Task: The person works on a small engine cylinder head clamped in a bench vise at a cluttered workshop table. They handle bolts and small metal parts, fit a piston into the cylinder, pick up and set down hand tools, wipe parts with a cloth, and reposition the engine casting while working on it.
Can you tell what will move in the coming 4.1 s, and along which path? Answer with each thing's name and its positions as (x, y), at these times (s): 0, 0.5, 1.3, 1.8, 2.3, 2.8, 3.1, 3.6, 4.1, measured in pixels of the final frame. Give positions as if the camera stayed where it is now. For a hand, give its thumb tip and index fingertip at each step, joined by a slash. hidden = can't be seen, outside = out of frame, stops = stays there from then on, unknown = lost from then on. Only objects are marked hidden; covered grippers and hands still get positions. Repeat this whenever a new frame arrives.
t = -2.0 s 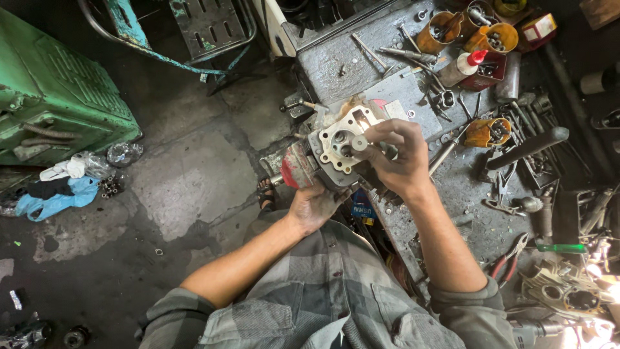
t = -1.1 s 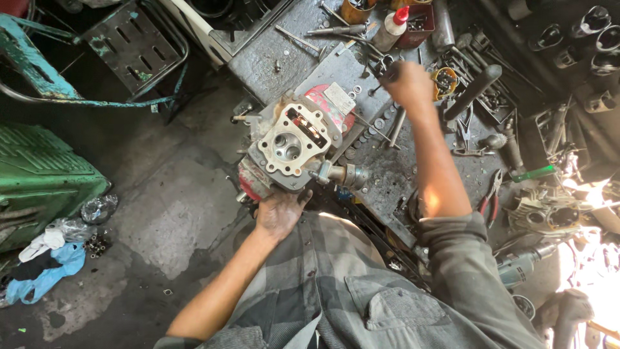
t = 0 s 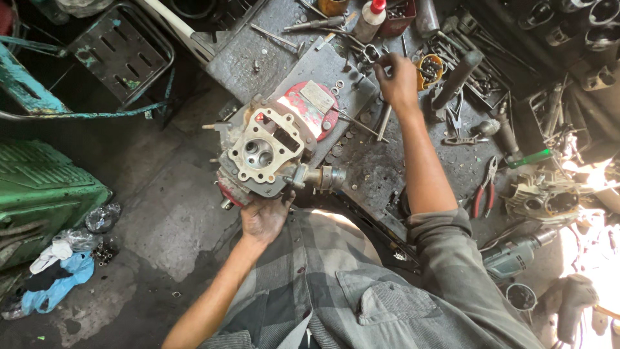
left hand: (262, 202)/(269, 177) (257, 203)/(269, 178) (253, 208)/(276, 182) (260, 210)/(284, 186) (253, 204)/(276, 180) (242, 192)/(266, 169) (234, 196)/(262, 181) (226, 218)/(199, 186) (263, 199)/(221, 163)
right hand: (371, 62)/(378, 55) (378, 73)/(377, 66) (341, 173)/(350, 163) (325, 201)/(334, 193) (329, 189)/(329, 168) (346, 179)/(340, 172) (353, 193)/(347, 191) (339, 181)/(333, 181) (341, 168)/(336, 168)

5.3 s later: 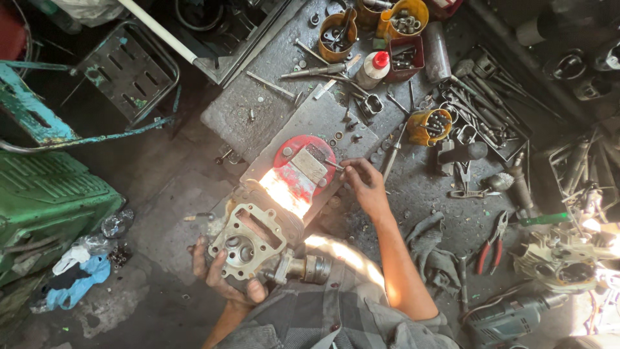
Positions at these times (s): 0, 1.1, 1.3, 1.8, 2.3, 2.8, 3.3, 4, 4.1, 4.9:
small steel engine valve: (347, 174) (393, 163) (384, 163) (375, 165) hidden hidden hidden (394, 162) (372, 164) hidden
left hand: (251, 281)/(222, 251) (250, 288)/(230, 259) stops
right hand: (349, 169)/(343, 166) (382, 157)/(389, 149) (372, 158)/(377, 149) (364, 158)/(366, 145) (353, 160)/(358, 143) (350, 161)/(354, 143) (363, 168)/(362, 160) (383, 147)/(387, 142) (360, 154)/(363, 147) (342, 134)/(341, 126)

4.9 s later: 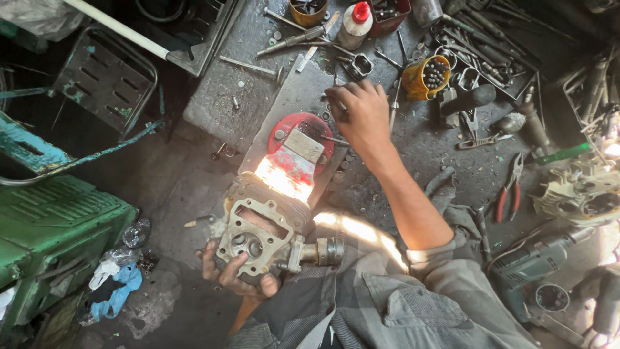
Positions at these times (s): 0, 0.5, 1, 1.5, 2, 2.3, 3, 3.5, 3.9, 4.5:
spare beige cylinder head casting: (581, 197) (581, 197) (581, 197) (581, 197) (581, 197) (581, 197) (581, 197) (581, 197) (581, 197) (594, 185)
right hand: (332, 102)/(330, 93) (341, 105)/(342, 96) (323, 117)/(313, 99) (348, 149)/(346, 133) (353, 202)/(355, 181) (381, 236)/(390, 217) (486, 249)/(489, 237) (525, 257)/(524, 246) (546, 256)/(544, 246) (584, 273)/(584, 264)

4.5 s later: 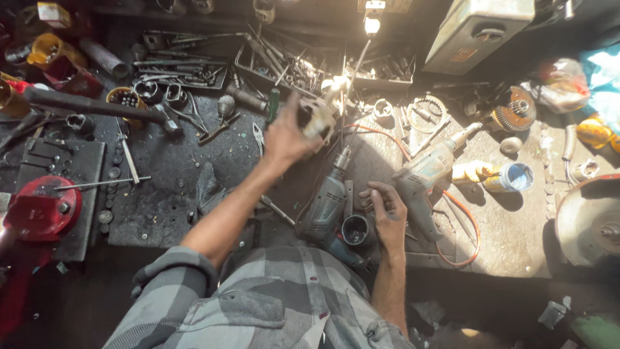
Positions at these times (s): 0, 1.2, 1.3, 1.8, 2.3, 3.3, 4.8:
spare beige cylinder head casting: (315, 118) (312, 139) (301, 139) stops
left hand: (322, 138)/(292, 87) (238, 182)/(231, 174) (241, 193)/(236, 185) (247, 189)/(241, 181) (228, 175)/(234, 161) (167, 240)/(163, 228) outside
right hand: (373, 192)/(369, 185) (295, 135)/(320, 99) (299, 107)/(316, 94) (304, 56)/(295, 47) (211, 160)/(205, 148) unknown

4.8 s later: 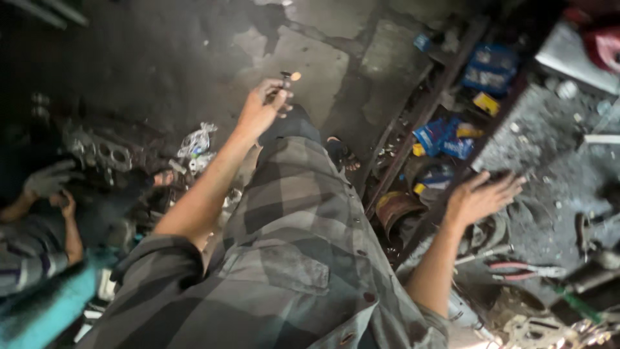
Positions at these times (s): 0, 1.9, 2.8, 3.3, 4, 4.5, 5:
small steel engine valve: (285, 80) hidden hidden (308, 45) outside outside outside
left hand: (283, 93)/(286, 86) (289, 214)/(293, 216) (163, 140)/(179, 143) (325, 51)/(319, 38) outside/(486, 6) outside outside
right hand: (488, 170)/(516, 171) (243, 161)/(244, 159) (295, 44)/(299, 41) (377, 146)/(376, 151) (519, 139)/(519, 136) outside outside

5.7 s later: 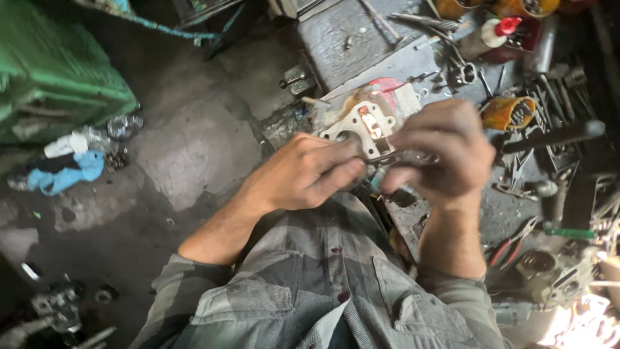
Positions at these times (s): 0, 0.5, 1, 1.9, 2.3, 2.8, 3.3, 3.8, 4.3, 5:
left hand: (355, 168)/(354, 166) (290, 223)/(290, 206) (309, 199)/(323, 198) (325, 183)/(344, 159) (324, 185)/(341, 150) (325, 179)/(343, 152) (329, 178)/(346, 156) (330, 182)/(349, 157) stops
right hand: (381, 179)/(405, 133) (364, 134)/(384, 123) (356, 155)/(362, 143) (366, 175)/(351, 150) (370, 174)/(353, 145) (366, 165)/(354, 146) (367, 167)/(356, 155) (371, 178)/(358, 152) (368, 175)/(357, 152) (367, 168)/(356, 143)

